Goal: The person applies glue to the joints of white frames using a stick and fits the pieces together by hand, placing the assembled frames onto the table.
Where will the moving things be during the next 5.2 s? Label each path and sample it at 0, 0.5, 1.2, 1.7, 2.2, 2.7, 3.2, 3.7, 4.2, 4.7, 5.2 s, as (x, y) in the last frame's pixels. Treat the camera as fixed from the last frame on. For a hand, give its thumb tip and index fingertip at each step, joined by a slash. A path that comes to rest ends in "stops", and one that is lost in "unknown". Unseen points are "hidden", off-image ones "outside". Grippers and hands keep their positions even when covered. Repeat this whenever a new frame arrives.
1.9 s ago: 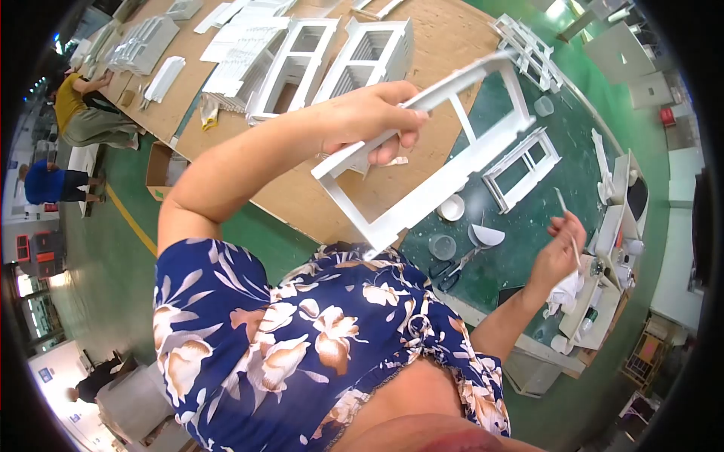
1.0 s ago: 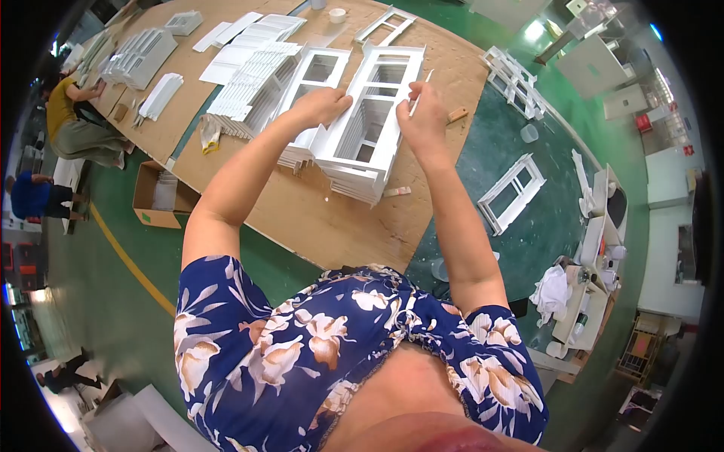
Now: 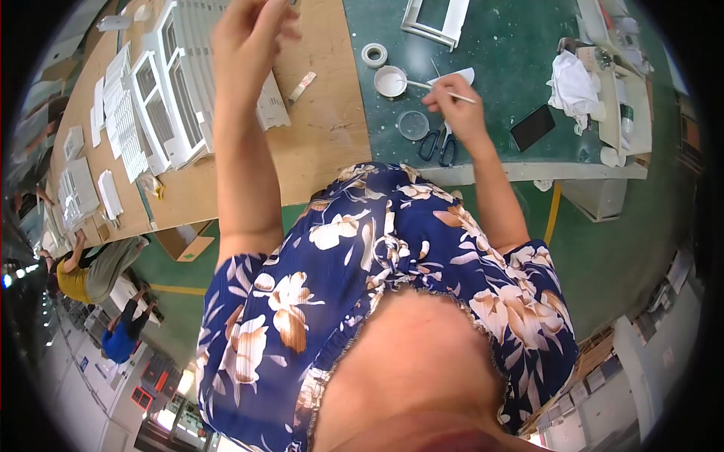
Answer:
white rectangular frame: (436, 16) outside outside outside (83, 245) (161, 152) (193, 124) (183, 129) (178, 127) (181, 122) (188, 119)
thin white glue stick: (441, 92) (389, 104) (383, 108) (421, 93) (443, 80) (470, 102) (411, 108) (416, 125) (398, 118) (393, 122) (396, 125)
left hand: outside/(281, 1) outside outside outside (44, 163)/(42, 143) (68, 184)/(88, 138) (101, 152)/(140, 100) (101, 159)/(137, 108) (100, 162)/(133, 105) (102, 155)/(138, 99) (105, 150)/(143, 92)
right hand: (436, 85)/(434, 88) (379, 102)/(383, 100) (374, 106)/(379, 103) (411, 88)/(409, 90) (442, 70)/(437, 74) (515, 106)/(495, 93) (435, 107)/(425, 99) (437, 125)/(429, 118) (401, 112)/(400, 108) (392, 119)/(390, 121) (390, 119)/(387, 121)

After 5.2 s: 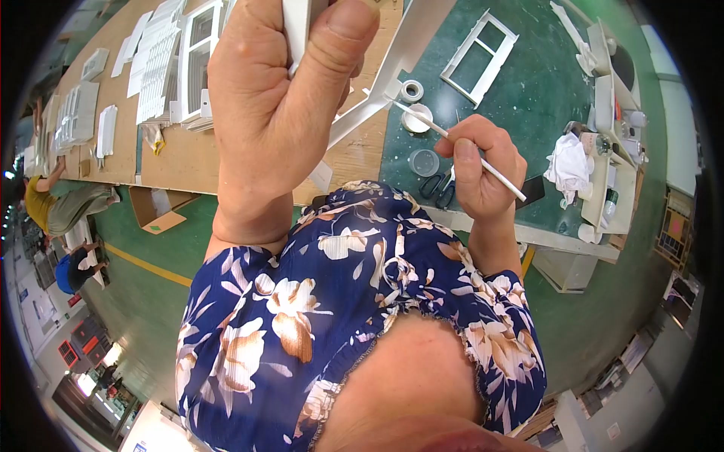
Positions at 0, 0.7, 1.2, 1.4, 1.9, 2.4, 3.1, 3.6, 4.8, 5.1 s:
white rectangular frame: (377, 54) (388, 46) (405, 35) (408, 32) (416, 13) outside (390, 52) (329, 89) (330, 78) (329, 78)
thin white glue stick: (459, 144) (462, 145) (460, 141) (469, 150) (548, 168) (598, 172) (601, 133) (503, 68) (486, 57) (506, 64)
left hand: (341, 14)/(364, 11) (354, 8)/(368, 2) outside outside outside outside (344, 41)/(356, 10) (305, 68)/(313, 49) stops
right hand: (456, 137)/(454, 138) (457, 138)/(457, 141) (449, 136)/(451, 139) (461, 140)/(464, 142) (570, 196)/(561, 175) (617, 201)/(608, 181) (615, 127)/(601, 115) (513, 57)/(501, 63) (485, 46)/(482, 51) (505, 54)/(501, 57)

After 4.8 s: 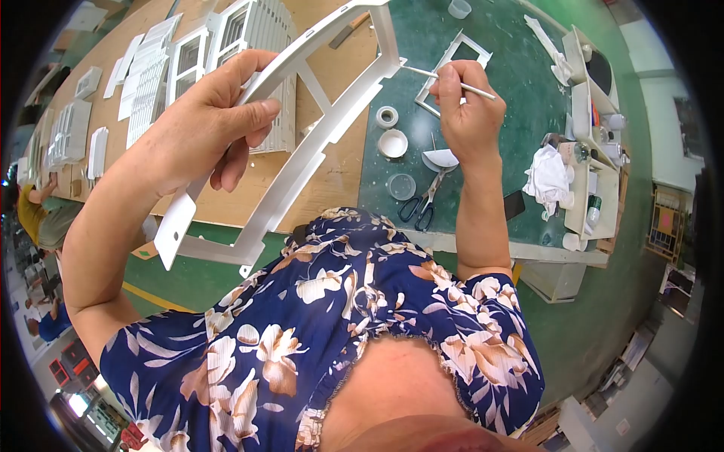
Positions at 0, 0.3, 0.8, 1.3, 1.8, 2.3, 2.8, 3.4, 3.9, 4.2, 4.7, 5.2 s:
white rectangular frame: (296, 113) (296, 114) (289, 114) (262, 110) (207, 124) (217, 69) (230, 58) stops
white rectangular frame: (455, 73) (455, 73) (455, 73) (455, 73) (455, 73) (455, 73) (455, 73) (458, 80) (457, 67) (382, 57) (282, 38) (297, 73)
thin white glue stick: (448, 80) (466, 85) (441, 80) (458, 88) (286, 68) (239, 28) (252, 24) (467, 98) (483, 91) (458, 91) outside (465, 103)
left hand: (275, 102)/(284, 82) (276, 102)/(283, 80) (273, 108)/(279, 77) (242, 97)/(253, 73) (168, 98)/(184, 78) (195, 69)/(192, 61) (209, 70)/(205, 62) (349, 90)/(355, 74) (421, 43)/(435, 67) (359, 58)/(368, 55) (251, 90)/(269, 78) (231, 57)/(255, 34)
right hand: (447, 70)/(445, 75) (465, 75)/(461, 78) (441, 72)/(441, 74) (458, 83)/(453, 82) (268, 86)/(293, 94) (242, 37)/(258, 31) (258, 31)/(277, 33) (464, 100)/(468, 106) (484, 95)/(483, 103) (452, 89)/(450, 96) outside (469, 96)/(453, 98)

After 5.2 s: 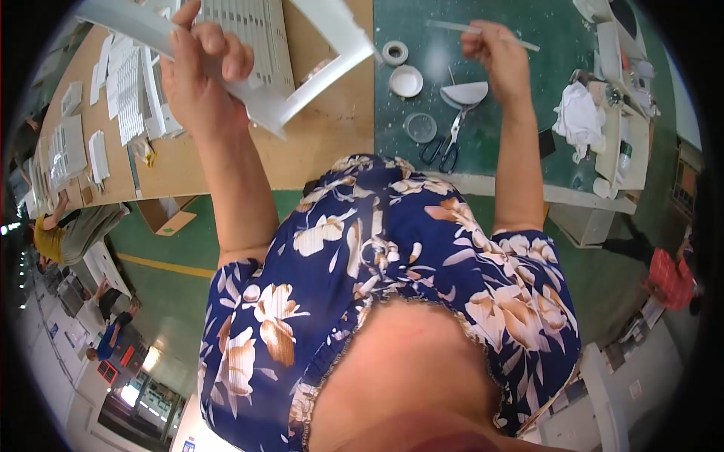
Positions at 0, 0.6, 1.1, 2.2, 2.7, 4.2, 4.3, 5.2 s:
white rectangular frame: (260, 28) (232, 80) (220, 61) (245, 52) (240, 59) (254, 73) (256, 72) (270, 61)
thin white glue stick: (484, 34) (423, 82) (424, 83) (433, 88) (437, 83) (443, 117) (451, 121) (429, 111)
left hand: (171, 39)/(195, 3) (131, 91)/(134, 46) (136, 72)/(150, 36) (179, 40)/(197, 13) (182, 46)/(197, 16) (200, 36)/(220, 4) (204, 33)/(221, 5) (228, 32)/outside
right hand: (488, 26)/(469, 29) (417, 78)/(419, 80) (420, 79)/(423, 81) (424, 85)/(426, 86) (430, 79)/(432, 81) (440, 106)/(437, 108) (449, 110)/(445, 109) (421, 102)/(417, 101)

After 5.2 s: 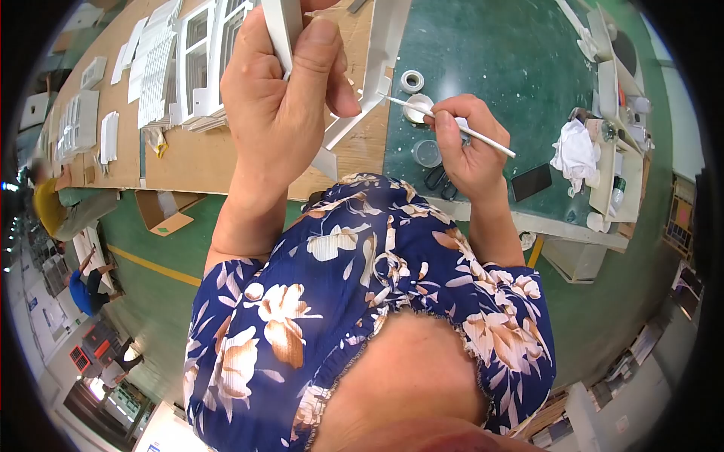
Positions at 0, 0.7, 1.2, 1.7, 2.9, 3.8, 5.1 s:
white rectangular frame: (351, 45) (357, 56) (347, 51) (349, 48) (368, 44) (378, 47) (384, 44)
thin white glue stick: (448, 122) (452, 116) (455, 116) (493, 129) (455, 129) (460, 136) (467, 144)
left hand: (329, 14)/outside (327, 22)/(333, 0) (314, 19)/outside (328, 10)/outside (346, 24)/(356, 0) (356, 24)/(362, 4) (355, 14)/outside
right hand: (442, 114)/(439, 112) (447, 112)/(448, 114) (449, 112)/(449, 113) (511, 126)/(500, 122) (445, 123)/(449, 119) (447, 130)/(453, 128) (459, 137)/(464, 137)

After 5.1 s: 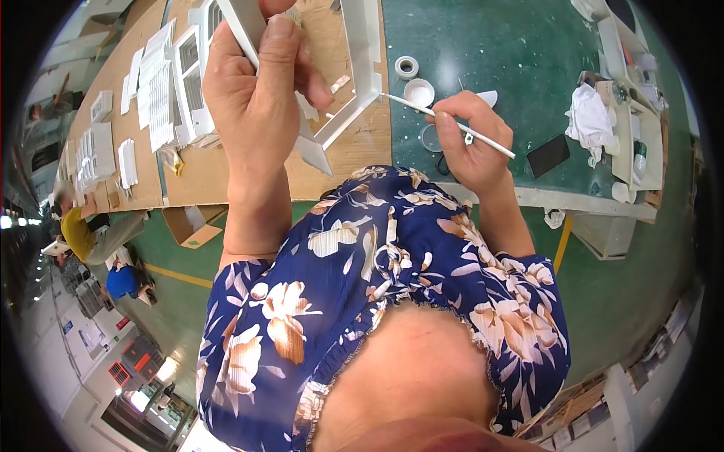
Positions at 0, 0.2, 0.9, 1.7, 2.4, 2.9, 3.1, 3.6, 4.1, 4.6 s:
white rectangular frame: (317, 40) (317, 37) (269, 14) (232, 16) (256, 46) (250, 38) (246, 38) (254, 51) (254, 55) (248, 48)
thin white glue stick: (448, 121) (454, 123) (461, 119) (492, 117) (449, 100) (440, 97) (441, 98) (475, 88) (430, 93) (429, 98)
left hand: (274, 22)/outside (274, 22)/(288, 1) (238, 50)/(262, 10) (228, 68)/(236, 26) (220, 73)/(231, 48) (218, 70)/(230, 46) (214, 73)/(227, 49) (225, 67)/(232, 44) (232, 68)/(238, 45) (225, 71)/(240, 40)
right hand: (438, 114)/(443, 114) (445, 115)/(450, 115) (446, 110)/(453, 109) (487, 109)/(489, 105) (447, 96)/(448, 97) (437, 94)/(438, 94) (434, 94)/(439, 93) (478, 84)/(473, 85) (417, 87)/(420, 88) (415, 94)/(422, 94)

